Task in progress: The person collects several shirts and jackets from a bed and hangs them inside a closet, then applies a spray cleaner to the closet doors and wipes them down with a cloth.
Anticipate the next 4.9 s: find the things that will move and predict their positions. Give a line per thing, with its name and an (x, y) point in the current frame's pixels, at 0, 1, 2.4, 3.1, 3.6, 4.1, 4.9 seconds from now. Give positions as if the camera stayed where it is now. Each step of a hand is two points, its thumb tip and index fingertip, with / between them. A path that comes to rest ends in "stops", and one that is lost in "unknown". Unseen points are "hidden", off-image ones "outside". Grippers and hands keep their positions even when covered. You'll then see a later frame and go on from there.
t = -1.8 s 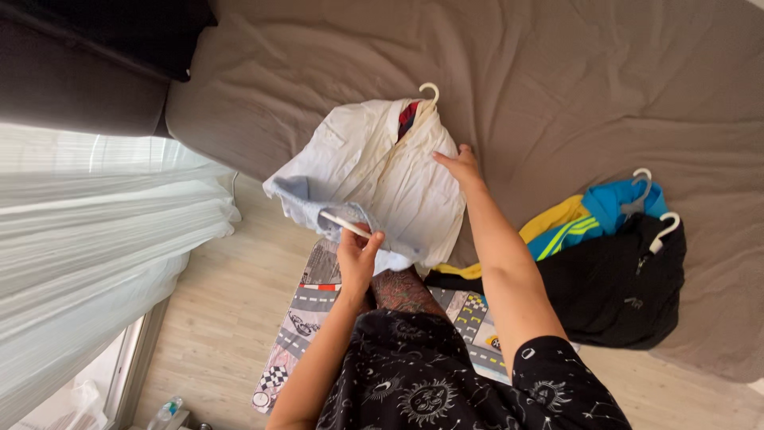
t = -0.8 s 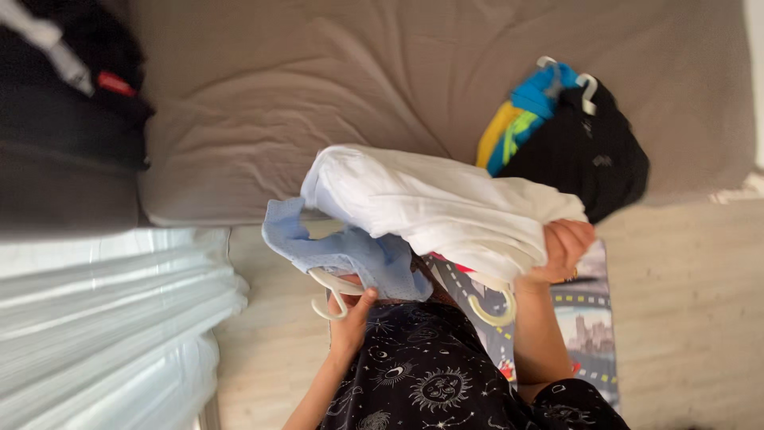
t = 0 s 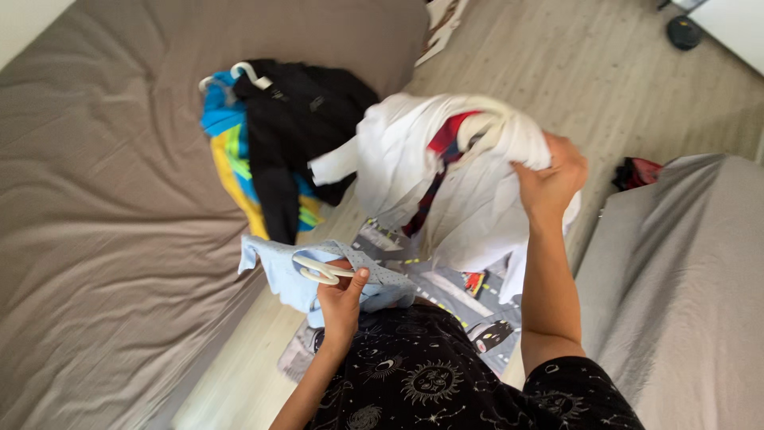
light blue shirt on hanger: (316, 277) outside outside outside outside outside outside
bunch of white shirts on hangers: (454, 179) (571, 33) outside outside outside outside outside
left hand: (363, 270)/(352, 267) outside outside outside outside outside outside
right hand: (510, 154)/(531, 135) outside outside outside outside outside outside

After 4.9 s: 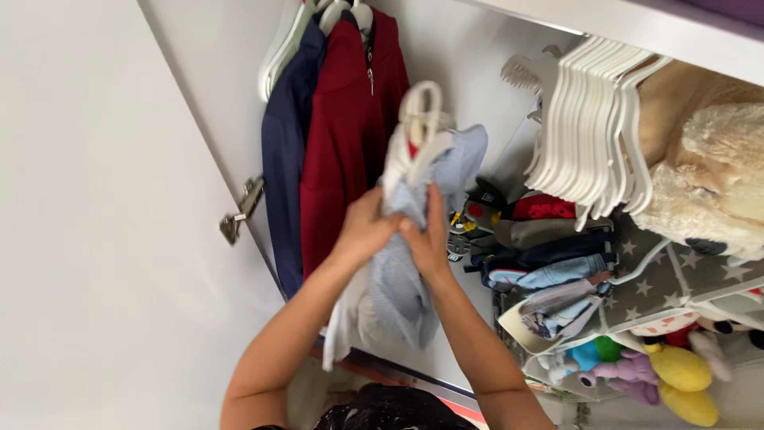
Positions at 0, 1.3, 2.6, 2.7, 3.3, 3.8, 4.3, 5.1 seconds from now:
light blue shirt on hanger: (408, 239) (442, 135) (455, 118) (448, 155) (510, 140) stops
bunch of white shirts on hangers: (388, 185) (403, 128) (392, 111) (392, 111) (405, 132) (433, 158) (482, 159) (480, 182)
left hand: (399, 216)/(397, 194) (415, 107)/(402, 65) (446, 183)/(441, 151) (416, 170)/(396, 129) (415, 205)/(376, 166) (435, 245)/(415, 204) (431, 282)/(426, 252) (404, 222)/(402, 224)
right hand: (403, 223)/(432, 181) (473, 86)/(469, 75) (451, 158)/(441, 162) (463, 159)/(455, 159) (461, 224)/(459, 220) (434, 77)/(451, 55) (449, 184)/(468, 162) (437, 264)/(438, 252)

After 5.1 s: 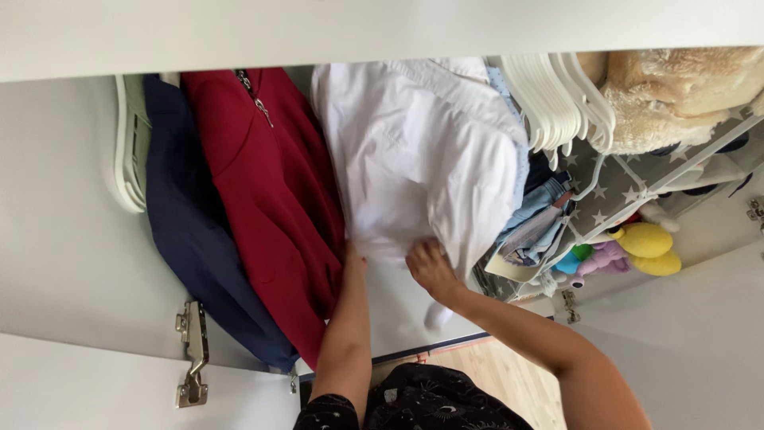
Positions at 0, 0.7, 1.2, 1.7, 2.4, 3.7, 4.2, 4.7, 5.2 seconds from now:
bunch of white shirts on hangers: (418, 161) (418, 184) (412, 194) (398, 182) (393, 170) hidden hidden hidden hidden
left hand: (356, 229)/(354, 231) (359, 64)/(358, 53) (393, 57)/(388, 57) (441, 204)/(439, 145) (417, 196)/(434, 169) outside outside outside outside
right hand: (420, 265)/(415, 253) (463, 142)/(516, 116) (471, 111)/(469, 114) (425, 135)/(432, 128) (382, 202)/(381, 194) outside outside outside outside

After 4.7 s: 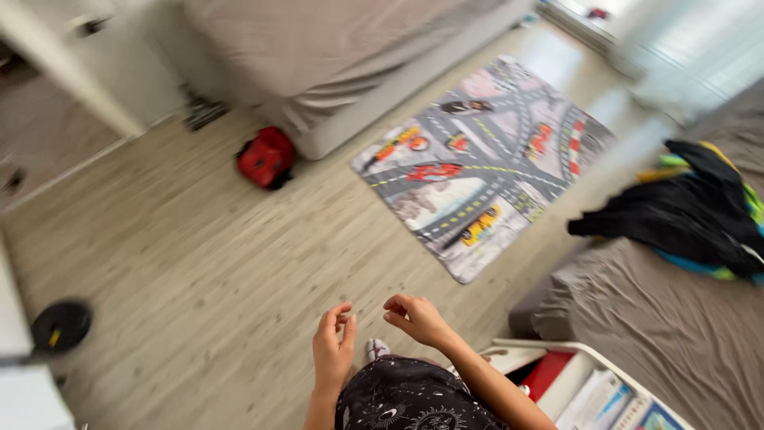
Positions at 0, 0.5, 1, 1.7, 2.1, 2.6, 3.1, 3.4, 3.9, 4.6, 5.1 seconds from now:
black zip jacket on hanger: (680, 217) (680, 217) (680, 217) (680, 217) (702, 225) (725, 219) (721, 219) (710, 217) (755, 212) (720, 116) (667, 104)
turquoise jacket with neon stripes: (686, 263) (686, 263) (686, 263) (686, 263) (686, 263) (686, 263) (714, 226) (713, 233) (724, 211) (715, 150) (686, 146)
yellow shirt on hanger: (714, 155) (714, 155) (714, 155) (714, 155) (714, 155) (714, 155) (714, 155) (714, 155) (707, 241) outside (711, 186)
left hand: (352, 317)/(349, 308) (474, 150)/(474, 147) (665, 123)/(668, 122) outside outside outside outside outside outside outside outside
right hand: (386, 316)/(388, 308) (514, 193)/(515, 196) (649, 170)/(648, 175) outside outside outside outside outside outside outside outside

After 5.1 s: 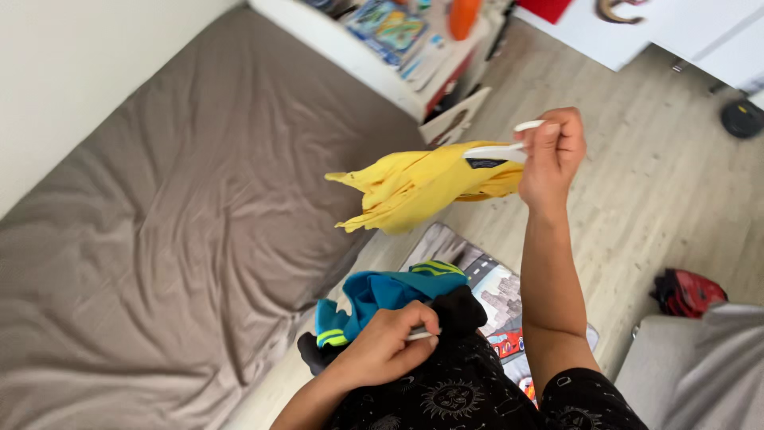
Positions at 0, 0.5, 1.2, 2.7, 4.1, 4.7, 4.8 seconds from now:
black zip jacket on hanger: (456, 313) (610, 120) outside outside outside outside outside
turquoise jacket with neon stripes: (384, 293) (496, 126) outside outside outside outside outside
yellow shirt on hanger: (424, 185) (710, 173) (650, 44) outside outside outside outside
left hand: (433, 345)/(431, 333) (551, 119)/(549, 114) outside outside outside outside outside
right hand: (551, 126)/(540, 128) outside outside outside outside outside outside

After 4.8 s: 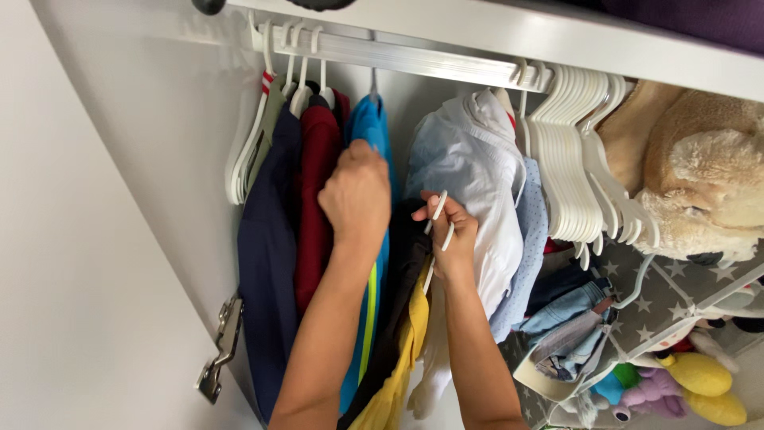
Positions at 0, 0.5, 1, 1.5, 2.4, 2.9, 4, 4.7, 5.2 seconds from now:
light blue shirt on hanger: (530, 233) (530, 233) (530, 233) (530, 233) (530, 233) (530, 233) (530, 233) (547, 245) (469, 262)
bunch of white shirts on hangers: (475, 185) (475, 185) (475, 185) (488, 173) (501, 194) (491, 189) (495, 202) (460, 223) (436, 214)
black zip jacket on hanger: (400, 293) (409, 309) (399, 278) (405, 285) (395, 289) (380, 193) stops
turquoise jacket with neon stripes: (372, 239) (348, 220) stops
yellow shirt on hanger: (401, 358) (422, 363) (425, 371) (432, 338) (440, 282) (432, 289) (430, 260) (403, 180) (395, 221)
left hand: (376, 146)/(363, 156) (420, 250)/(399, 219) (426, 297)/(413, 291) (416, 171)/(416, 171) (402, 145)/(398, 141) (378, 184)/(364, 162) (426, 139)/(425, 132) (420, 215)/(415, 178) (455, 293)/(461, 285)
right hand: (432, 196)/(422, 194) (448, 182)/(439, 179) (434, 190)/(427, 180) (491, 182)/(490, 168) (473, 140)/(480, 126) (455, 143)/(453, 127) (449, 136)/(454, 122) (478, 173)/(534, 135) (432, 167)/(458, 136)

